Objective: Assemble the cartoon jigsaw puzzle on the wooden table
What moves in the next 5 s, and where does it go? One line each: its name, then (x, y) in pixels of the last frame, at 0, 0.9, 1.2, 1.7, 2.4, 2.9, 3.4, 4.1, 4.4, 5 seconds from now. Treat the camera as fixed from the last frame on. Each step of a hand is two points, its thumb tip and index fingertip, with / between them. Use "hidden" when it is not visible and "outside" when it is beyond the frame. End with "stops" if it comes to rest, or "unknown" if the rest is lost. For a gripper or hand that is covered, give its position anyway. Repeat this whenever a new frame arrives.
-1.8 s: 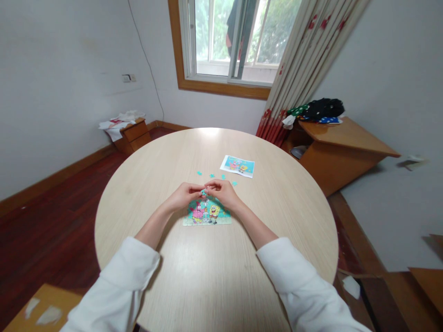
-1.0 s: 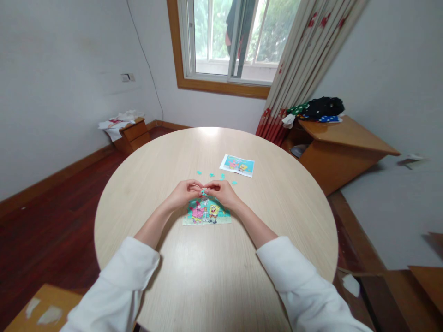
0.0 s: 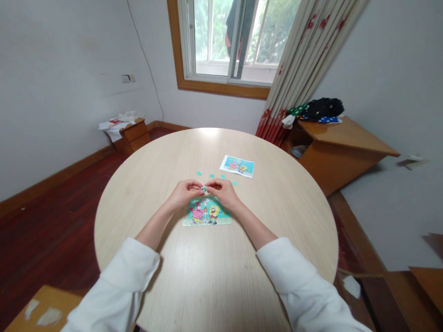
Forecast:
turquoise puzzle piece: (204, 190) (199, 190) (201, 191) (208, 193) (208, 191) (206, 192) (183, 178) (187, 180) (189, 181) (190, 182)
left hand: (206, 193)/(203, 189) (204, 186)/(202, 186) (205, 186)/(204, 188) (210, 193)/(208, 190) (208, 191)/(208, 188) (208, 191)/(205, 188) (185, 177)/(183, 175) (187, 180)/(186, 177) (190, 181)/(187, 179) (191, 182)/(189, 180)
right hand: (204, 189)/(205, 188) (217, 183)/(221, 185) (217, 186)/(219, 187) (208, 192)/(209, 194) (208, 190)/(210, 190) (206, 189)/(209, 191) (230, 179)/(226, 176) (230, 184)/(221, 178) (229, 182)/(223, 183) (232, 183)/(228, 183)

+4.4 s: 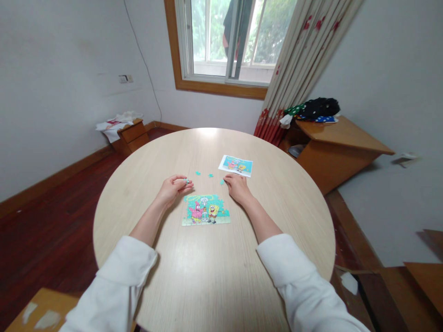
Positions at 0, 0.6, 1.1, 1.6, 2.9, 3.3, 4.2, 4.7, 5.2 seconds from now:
turquoise puzzle piece: (188, 181) (189, 181) (190, 182) (188, 182) (199, 184) (200, 184) (201, 186) (202, 186) (198, 185)
turquoise puzzle piece: (224, 178) (228, 182) (229, 183) (227, 182) (202, 185) (203, 185) (203, 186) (206, 187) (217, 184)
left hand: (189, 181)/(186, 179) (190, 181)/(188, 180) (191, 183)/(191, 179) (193, 182)/(190, 179) (201, 184)/(199, 182) (203, 185)/(201, 182) (206, 187)/(203, 184) (206, 186)/(203, 184) (201, 184)/(200, 183)
right hand: (228, 182)/(222, 183) (230, 182)/(227, 182) (229, 183)/(227, 184) (229, 183)/(226, 181) (202, 186)/(204, 185) (204, 185)/(205, 186) (201, 187)/(204, 184) (206, 188)/(206, 184) (216, 183)/(214, 182)

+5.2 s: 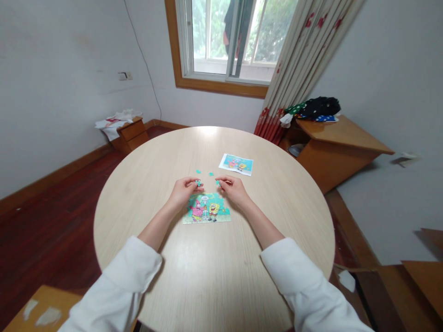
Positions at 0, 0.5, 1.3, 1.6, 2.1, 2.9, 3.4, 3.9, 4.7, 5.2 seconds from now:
turquoise puzzle piece: (199, 184) (179, 181) (175, 183) (173, 184) hidden hidden hidden hidden hidden hidden
turquoise puzzle piece: (217, 183) (221, 181) (212, 185) (202, 187) (184, 175) (186, 177) (193, 179) stops
turquoise puzzle piece: (198, 171) (198, 171) (198, 171) (198, 171) (198, 171) (200, 177) (195, 178) stops
left hand: (202, 183)/(200, 182) (179, 179)/(180, 178) (185, 179)/(186, 178) (204, 189)/(203, 187) (187, 176)/(184, 173) (188, 178)/(185, 175) (194, 179)/(191, 179) (197, 180)/(194, 179) stops
right hand: (217, 181)/(215, 180) (220, 181)/(220, 177) (212, 182)/(212, 181) (201, 185)/(201, 182) (201, 177)/(199, 175) (203, 178)/(202, 176) (196, 179)/(198, 178) (197, 180)/(198, 181) stops

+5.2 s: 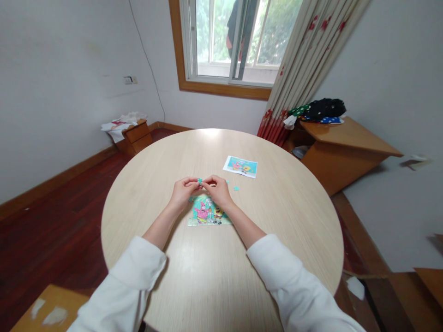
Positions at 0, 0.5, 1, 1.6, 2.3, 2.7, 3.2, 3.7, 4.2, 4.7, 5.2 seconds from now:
left hand: (203, 183)/(198, 181) (199, 181)/(197, 180) (199, 181)/(196, 179) (204, 185)/(198, 183) (203, 188)/(203, 184) (201, 189)/(204, 185) (199, 185)/(201, 182) (191, 178)/(191, 173) stops
right hand: (201, 183)/(202, 184) (202, 181)/(202, 181) (203, 180)/(200, 178) (202, 184)/(201, 183) (203, 184)/(204, 183) (204, 188)/(200, 186) (203, 184)/(200, 183) (205, 180)/(204, 180) (218, 174)/(215, 174) (227, 183)/(227, 184) (226, 185)/(226, 183)

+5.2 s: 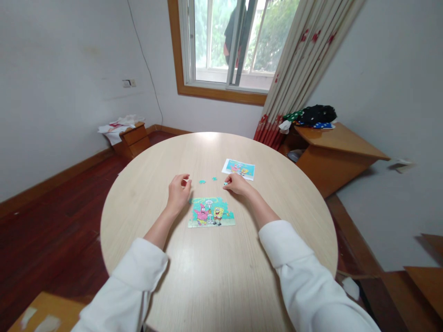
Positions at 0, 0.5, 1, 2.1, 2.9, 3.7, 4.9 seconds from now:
turquoise puzzle piece: (215, 179) (215, 179) (215, 179) (212, 181) (214, 187) (217, 194) (217, 192)
turquoise puzzle piece: (226, 184) (207, 185) (199, 186) (198, 186) (203, 187) (214, 194) (215, 193)
left hand: (190, 180)/(191, 177) (207, 190)/(205, 185) (204, 186)/(200, 184) (198, 187)/(196, 184) (202, 187)/(202, 184) (215, 195)/(214, 192) (215, 193)/(213, 190)
right hand: (224, 188)/(225, 185) (207, 187)/(208, 184) (215, 181)/(215, 177) (211, 182)/(212, 181) (215, 188)/(213, 183) (217, 194)/(221, 194) (217, 192)/(220, 192)

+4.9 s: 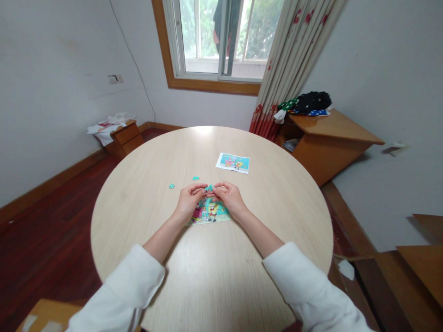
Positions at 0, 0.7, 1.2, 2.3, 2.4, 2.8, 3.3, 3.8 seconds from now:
turquoise puzzle piece: (210, 188) (211, 189) (211, 190) (234, 176) (232, 177) (213, 188) (209, 192) (183, 177)
turquoise puzzle piece: (208, 189) (209, 189) (209, 190) (201, 185) (201, 184) (206, 188) (206, 192) (179, 177)
left hand: (209, 190)/(207, 187) (211, 192)/(209, 186) (212, 193)/(208, 188) (205, 187)/(202, 184) (205, 188)/(202, 184) (208, 192)/(206, 186) (213, 194)/(209, 191) (185, 178)/(181, 177)
right hand: (210, 188)/(214, 188) (209, 188)/(215, 189) (208, 190)/(213, 191) (235, 176)/(238, 177) (232, 177)/(236, 178) (213, 187)/(216, 187) (209, 193)/(211, 194) (233, 187)/(233, 182)

